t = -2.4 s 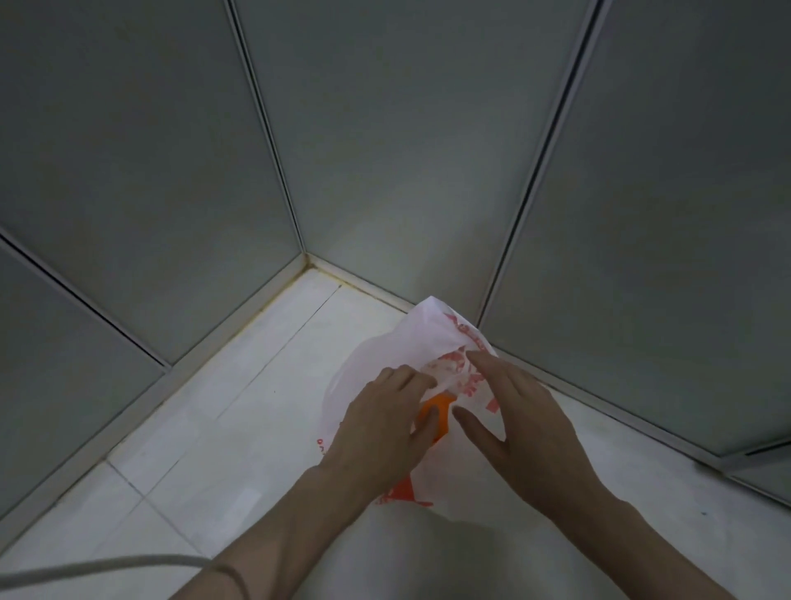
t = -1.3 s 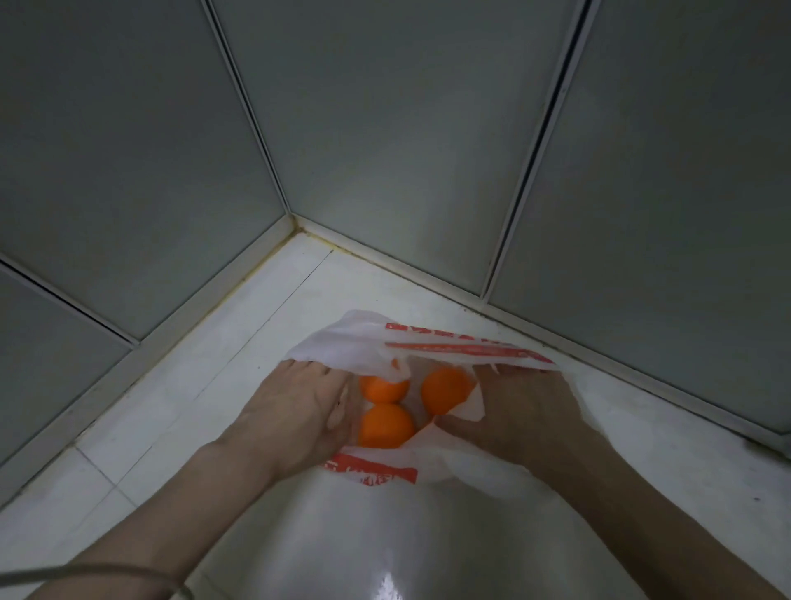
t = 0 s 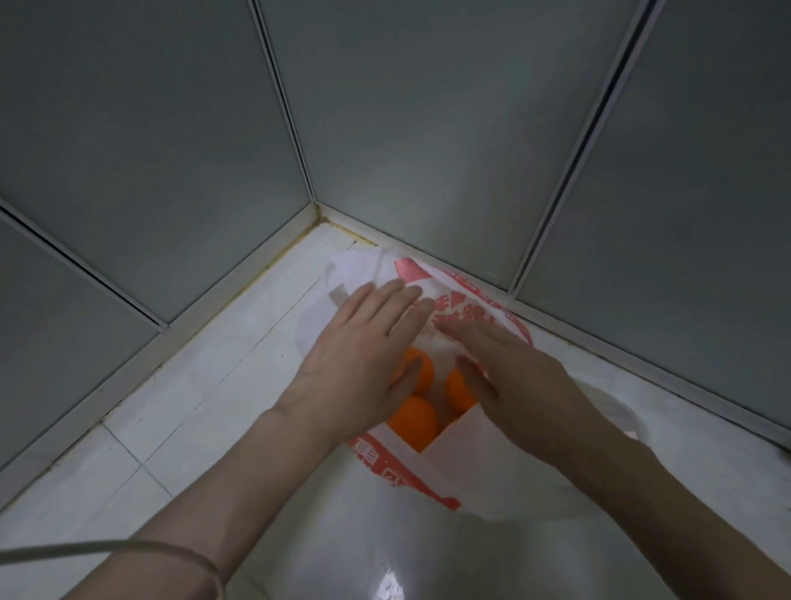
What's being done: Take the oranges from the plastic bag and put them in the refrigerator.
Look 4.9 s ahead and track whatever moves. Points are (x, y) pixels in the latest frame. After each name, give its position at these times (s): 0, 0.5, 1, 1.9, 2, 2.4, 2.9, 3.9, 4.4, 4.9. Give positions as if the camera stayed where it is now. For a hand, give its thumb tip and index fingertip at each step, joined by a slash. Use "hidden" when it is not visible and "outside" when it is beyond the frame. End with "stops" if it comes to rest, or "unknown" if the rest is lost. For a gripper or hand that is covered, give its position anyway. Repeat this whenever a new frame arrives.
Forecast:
orange: (463, 387) (463, 387) (463, 387) (464, 380) (463, 379) (458, 383) (468, 359) hidden hidden hidden
left hand: (420, 360)/(431, 302) (398, 376)/(394, 304) (401, 367)/(410, 295) (426, 371)/(428, 327) (427, 372)/(425, 332) (430, 372)/(427, 334) (436, 385)/(410, 323) unknown
right hand: (451, 358)/(437, 313) (442, 382)/(456, 322) (444, 385)/(457, 309) (452, 382)/(460, 348) (449, 377)/(461, 350) (445, 387)/(453, 351) (441, 389)/(465, 311) unknown

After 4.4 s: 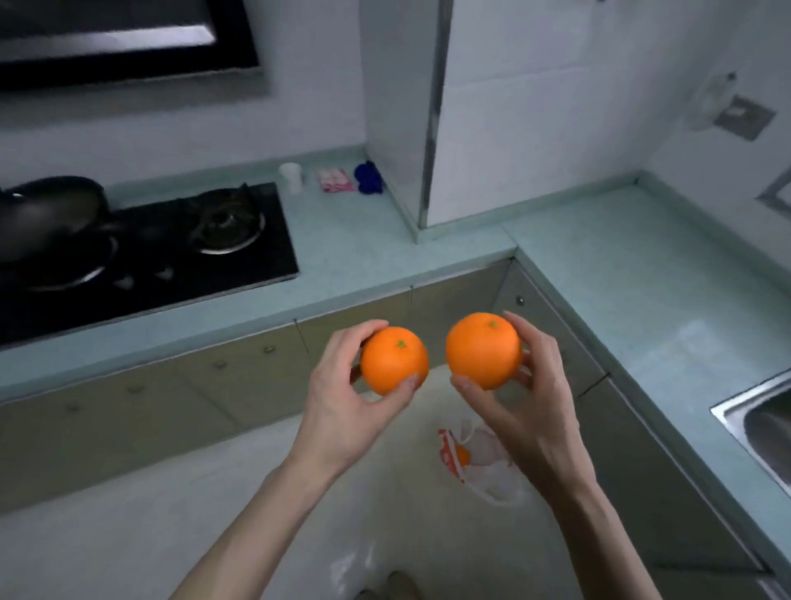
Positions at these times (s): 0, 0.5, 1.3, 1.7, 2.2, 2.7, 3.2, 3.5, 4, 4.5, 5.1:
orange: (394, 361) (100, 458) hidden hidden hidden hidden hidden hidden hidden hidden hidden
orange: (483, 350) (214, 376) hidden hidden hidden hidden hidden hidden hidden hidden hidden
left hand: (417, 380)/(389, 324) (137, 470)/(34, 438) unknown
right hand: (458, 386)/(501, 319) (203, 443)/(215, 328) unknown

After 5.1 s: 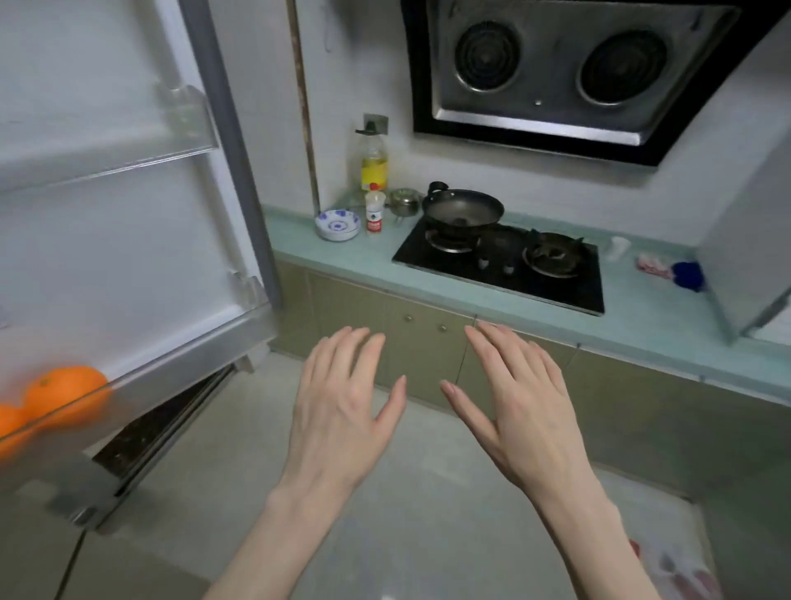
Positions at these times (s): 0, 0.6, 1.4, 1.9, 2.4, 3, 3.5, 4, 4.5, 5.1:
left hand: (396, 378)/(374, 340) outside/(767, 405) outside (778, 536)/(780, 518) (698, 575)/(704, 561) (661, 584)/(666, 580) (642, 588)/(667, 584) (649, 599)/(662, 592) outside/(663, 592) (658, 599)/(671, 585)
right hand: (450, 383)/(474, 333) outside outside outside outside (678, 595)/(685, 597) (655, 599)/(676, 597) outside outside outside

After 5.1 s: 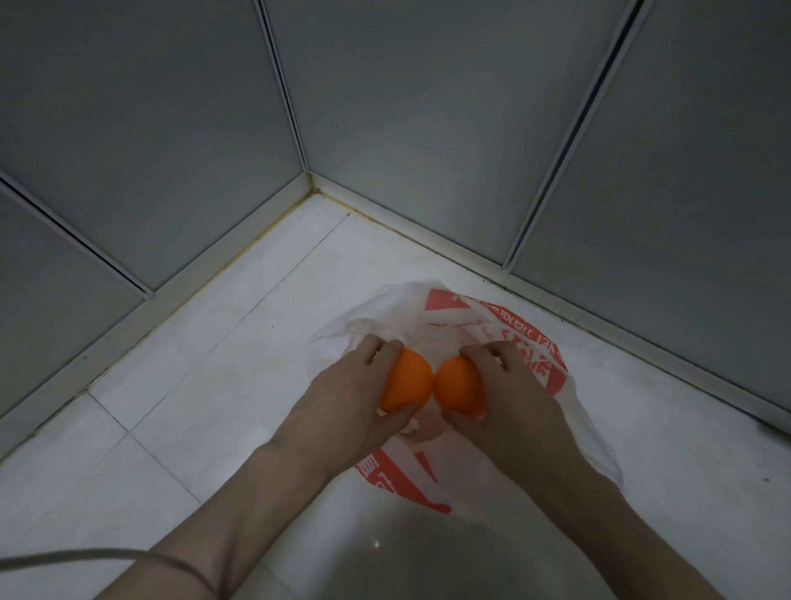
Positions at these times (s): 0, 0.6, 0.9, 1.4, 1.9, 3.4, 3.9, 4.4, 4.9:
orange: (461, 385) outside hidden hidden hidden hidden hidden hidden hidden
right hand: (436, 400)/(461, 343) (776, 309)/outside unknown

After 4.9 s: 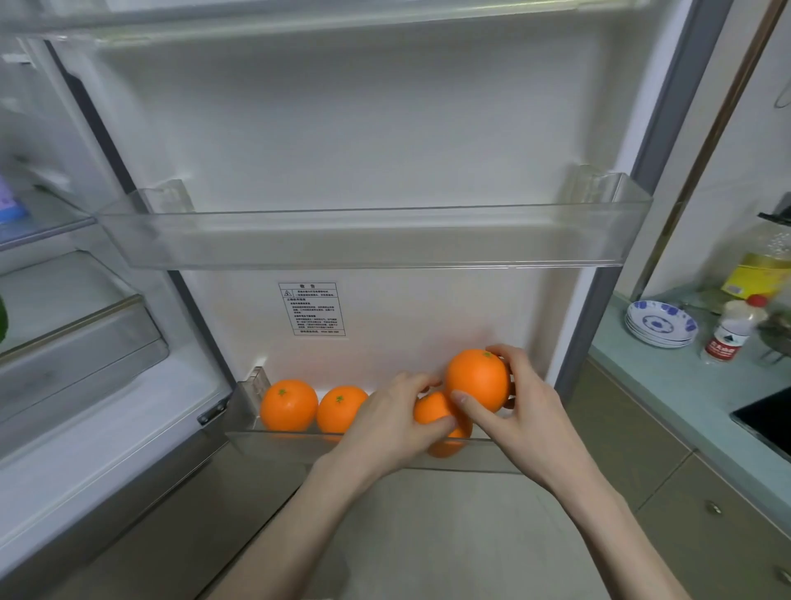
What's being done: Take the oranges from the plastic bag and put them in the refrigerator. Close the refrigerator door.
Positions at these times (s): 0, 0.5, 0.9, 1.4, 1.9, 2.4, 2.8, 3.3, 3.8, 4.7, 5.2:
orange: (441, 423) (420, 405) (423, 403) (424, 416) (427, 416) (427, 416) (427, 416) (427, 416) (427, 416) hidden hidden
orange: (477, 380) (481, 398) (477, 403) (478, 406) (488, 414) (488, 414) (488, 414) (488, 414) (488, 414) hidden hidden
refrigerator door: (383, 229) (383, 229) (383, 229) (383, 229) (383, 229) (383, 229) (383, 229) (395, 183) (413, 193) (188, 365) outside
left hand: (456, 417)/(450, 382) (433, 413)/(426, 369) (434, 416)/(428, 365) (432, 413)/(426, 370) (432, 433)/(418, 385) (455, 459)/(425, 403) (513, 422)/(468, 383) (615, 406)/(553, 365) (690, 527)/(603, 469) unknown
right hand: (457, 396)/(483, 352) (463, 420)/(482, 371) (461, 424)/(468, 368) (463, 409)/(470, 359) (488, 432)/(504, 371) (539, 455)/(556, 374) (598, 383)/(582, 323) (645, 248)/(645, 196) (704, 323)/(692, 243) outside unknown

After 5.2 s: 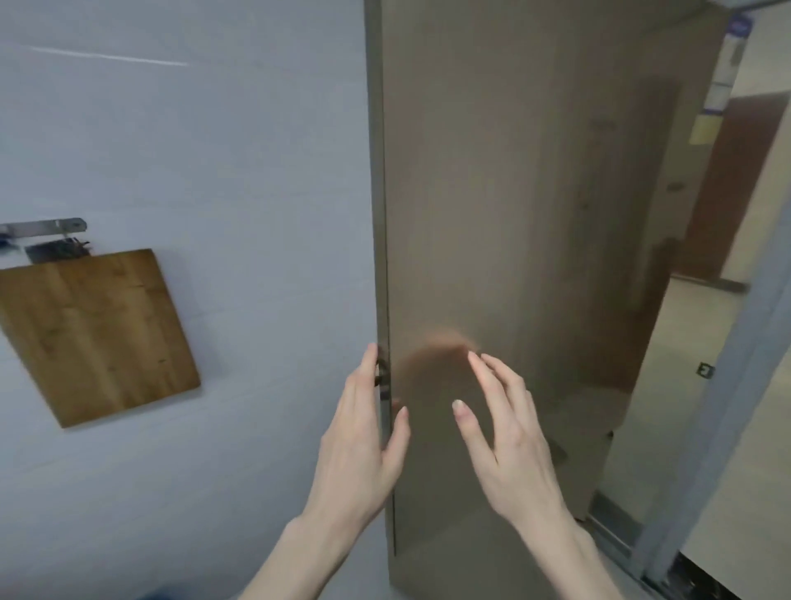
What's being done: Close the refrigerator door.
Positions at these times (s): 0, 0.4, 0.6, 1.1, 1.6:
refrigerator door: (531, 266) (512, 237) (512, 231) (526, 224) (536, 226)
left hand: (406, 407)/(375, 342) (396, 371)/(373, 313) (391, 355)/(375, 305) (403, 324)/(394, 287) (423, 319)/(415, 283)
right hand: (463, 403)/(473, 354) (437, 347)/(453, 301) (430, 339)/(444, 297) (439, 310)/(454, 279) (450, 305)/(465, 274)

